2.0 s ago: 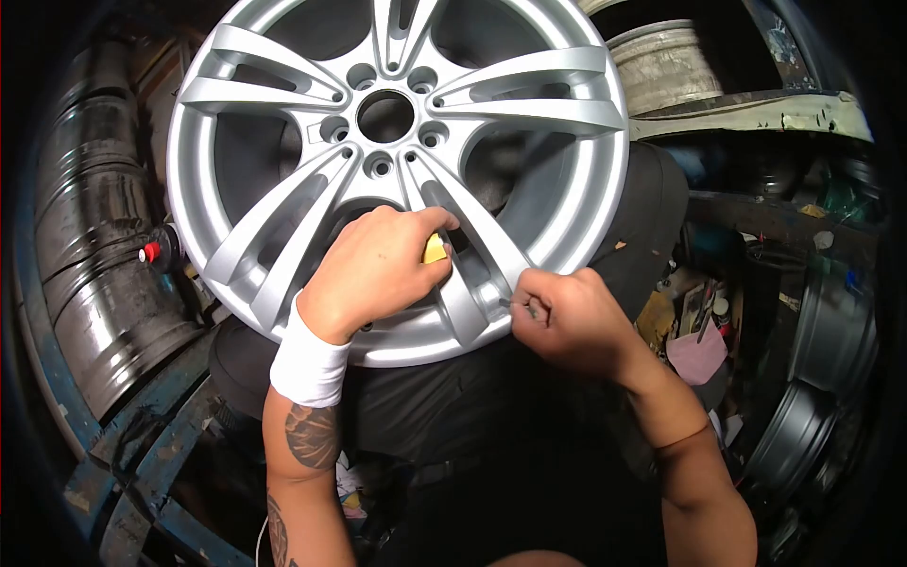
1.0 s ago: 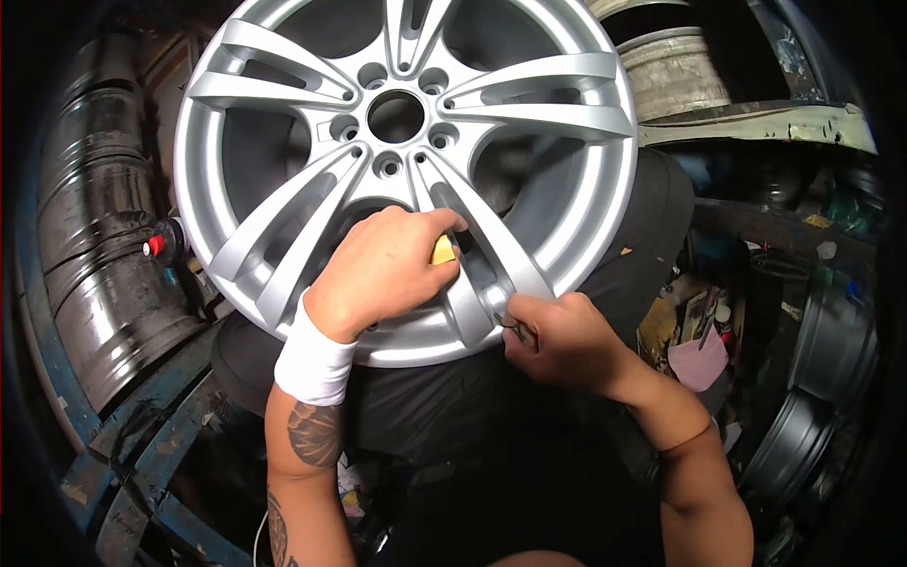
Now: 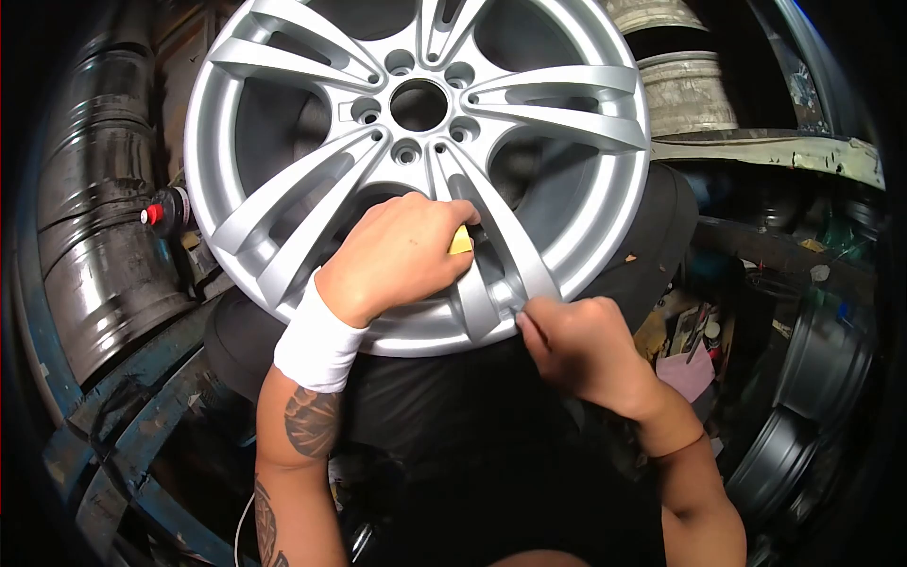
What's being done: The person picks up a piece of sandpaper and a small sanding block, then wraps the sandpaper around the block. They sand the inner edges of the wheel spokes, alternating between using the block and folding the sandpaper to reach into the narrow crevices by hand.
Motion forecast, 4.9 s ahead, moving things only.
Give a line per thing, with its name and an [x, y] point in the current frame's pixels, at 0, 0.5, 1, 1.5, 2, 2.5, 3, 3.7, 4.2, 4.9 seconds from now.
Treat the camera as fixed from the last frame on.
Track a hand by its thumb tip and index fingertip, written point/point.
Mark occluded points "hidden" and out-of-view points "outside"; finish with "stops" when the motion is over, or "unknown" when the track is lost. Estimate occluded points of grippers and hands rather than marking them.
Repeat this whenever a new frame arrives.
right hand: [521, 324]/[543, 334] [527, 324]/[540, 327] [521, 327]/[540, 331] [518, 336]/[534, 340] [515, 334]/[535, 335] [524, 331]/[539, 330] [523, 326]/[538, 324] [542, 321]/[521, 304] [524, 332]/[517, 316] [533, 322]/[522, 313]

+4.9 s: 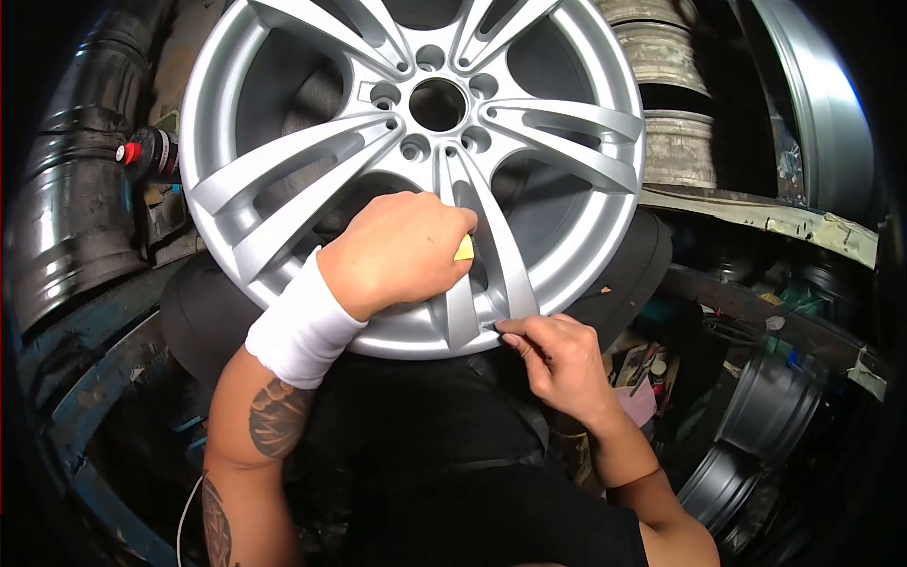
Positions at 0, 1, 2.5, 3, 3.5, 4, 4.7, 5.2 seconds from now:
yellow sandpaper piece: [463, 248] [461, 261] [466, 278] [481, 255] [499, 254] [483, 231] [499, 230] [491, 223]
small gray folded sandpaper: [496, 327] [490, 331] [507, 321] [541, 275] [576, 255] [544, 254] [519, 311] [493, 324]
left hand: [460, 255]/[456, 236] [470, 269]/[467, 245] [457, 290]/[475, 279] [532, 287]/[516, 280] [546, 287]/[551, 253] [539, 254]/[531, 242] [536, 267]/[527, 226] [531, 262]/[521, 228]
right hand: [515, 337]/[506, 327] [510, 345]/[502, 332] [513, 345]/[503, 331] [554, 286]/[553, 270] [574, 259]/[565, 258] [544, 264]/[553, 248] [528, 320]/[529, 308] [506, 338]/[506, 327]

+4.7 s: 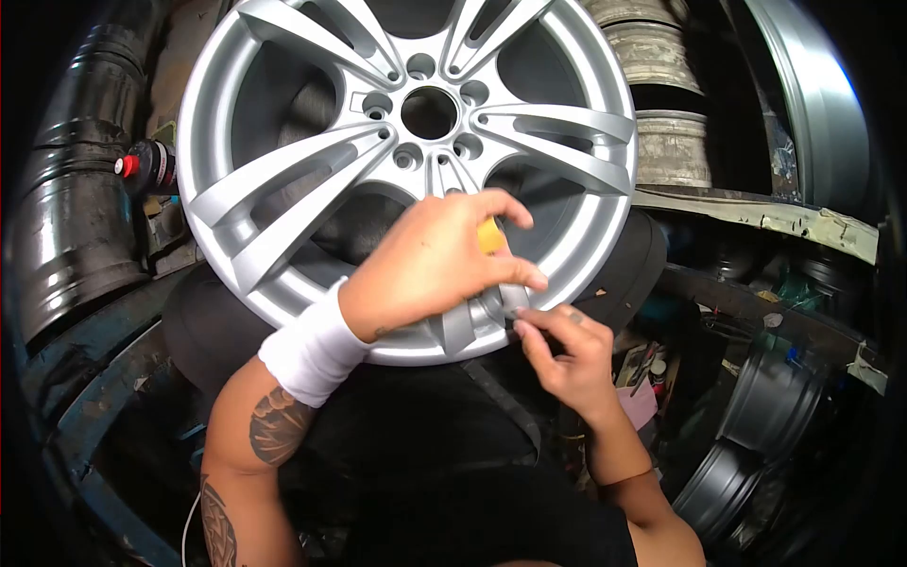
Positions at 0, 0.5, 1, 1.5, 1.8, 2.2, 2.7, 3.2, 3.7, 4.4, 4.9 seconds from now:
yellow sandpaper piece: [490, 237] [482, 231] [485, 232] [487, 227] [488, 226] [484, 220] [485, 219] [486, 219] [487, 219] [481, 223] [488, 223]
small gray folded sandpaper: [513, 316] [488, 329] [483, 335] [481, 336] [479, 337] [482, 336] [485, 337] [492, 344] [503, 335] [496, 338] [497, 340]
left hand: [528, 273]/[518, 233] [523, 268]/[512, 234] [515, 264]/[510, 233] [510, 249]/[502, 228] [510, 249]/[501, 230] [506, 242]/[498, 223] stops
right hand: [522, 324]/[523, 313] [501, 342]/[500, 332] [492, 353]/[493, 340] [491, 354]/[492, 342] [493, 352]/[493, 343] [494, 352]/[498, 344] [494, 352]/[498, 343] [493, 348]/[502, 343] stops

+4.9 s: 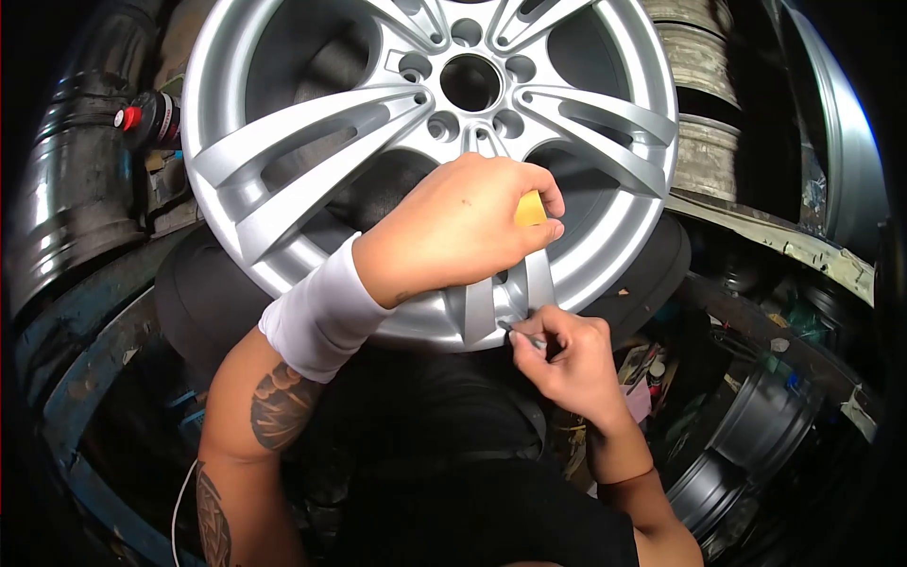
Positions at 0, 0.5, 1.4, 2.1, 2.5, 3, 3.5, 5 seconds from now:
small gray folded sandpaper: [520, 333] [531, 329] [507, 325] [502, 327] [519, 320] [513, 321] [514, 321] [504, 326]

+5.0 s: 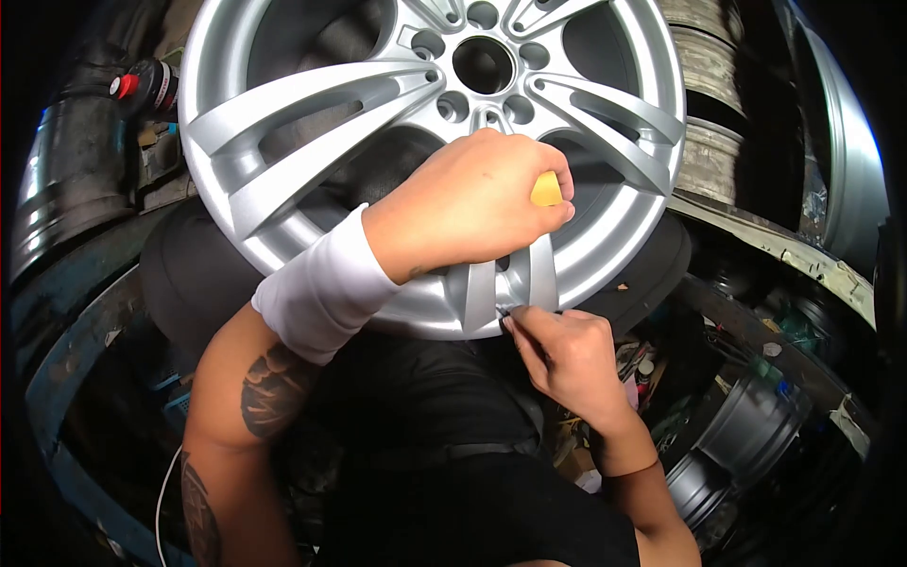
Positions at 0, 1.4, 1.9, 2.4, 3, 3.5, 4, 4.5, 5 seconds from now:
yellow sandpaper piece: [546, 190] [543, 190] [544, 189] [542, 196] [513, 277] [505, 279] [510, 320] [532, 230] [486, 95]
small gray folded sandpaper: [505, 315] [524, 312] [507, 313] [516, 312] [509, 314] [510, 315] [558, 311] [576, 250] [548, 94]
left hand: [565, 214]/[551, 196] [562, 214]/[550, 197] [562, 212]/[550, 195] [546, 216]/[548, 197] [483, 292]/[508, 267] [467, 294]/[479, 275] [472, 328]/[474, 309] [539, 272]/[537, 256] [563, 113]/[538, 106]
right hand: [516, 325]/[529, 330] [525, 323]/[532, 319] [522, 326]/[525, 317] [528, 324]/[534, 321] [531, 334]/[536, 328] [526, 328]/[533, 324] [561, 317]/[566, 312] [583, 262]/[585, 248] [565, 109]/[558, 92]

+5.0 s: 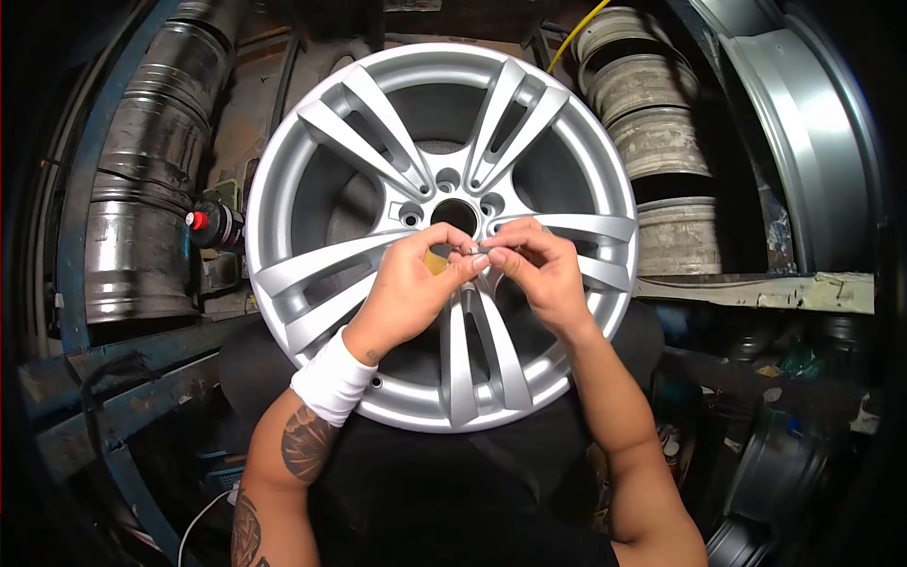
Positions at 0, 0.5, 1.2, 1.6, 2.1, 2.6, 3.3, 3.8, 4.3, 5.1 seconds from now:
yellow sandpaper piece: [435, 262] [433, 271] [429, 272] [446, 291] [466, 311] [483, 329] [487, 324] [491, 322] stops
small gray folded sandpaper: [478, 251] [481, 255] [478, 260] [481, 267] [486, 264] [504, 397] [492, 403] [489, 402] [480, 405] [481, 409]
left hand: [486, 264]/[474, 260] [484, 265]/[471, 266] [478, 266]/[474, 251] [474, 271]/[471, 257] [482, 267]/[480, 255] [495, 333]/[514, 307] [493, 325]/[496, 310] stops
right hand: [492, 258]/[486, 246] [494, 268]/[494, 252] [490, 277]/[492, 259] [497, 273]/[476, 262] [505, 271]/[486, 257] [517, 409]/[508, 394] [515, 422]/[491, 405] [505, 423]/[490, 406] [504, 424]/[485, 407] [501, 426]/[484, 410]

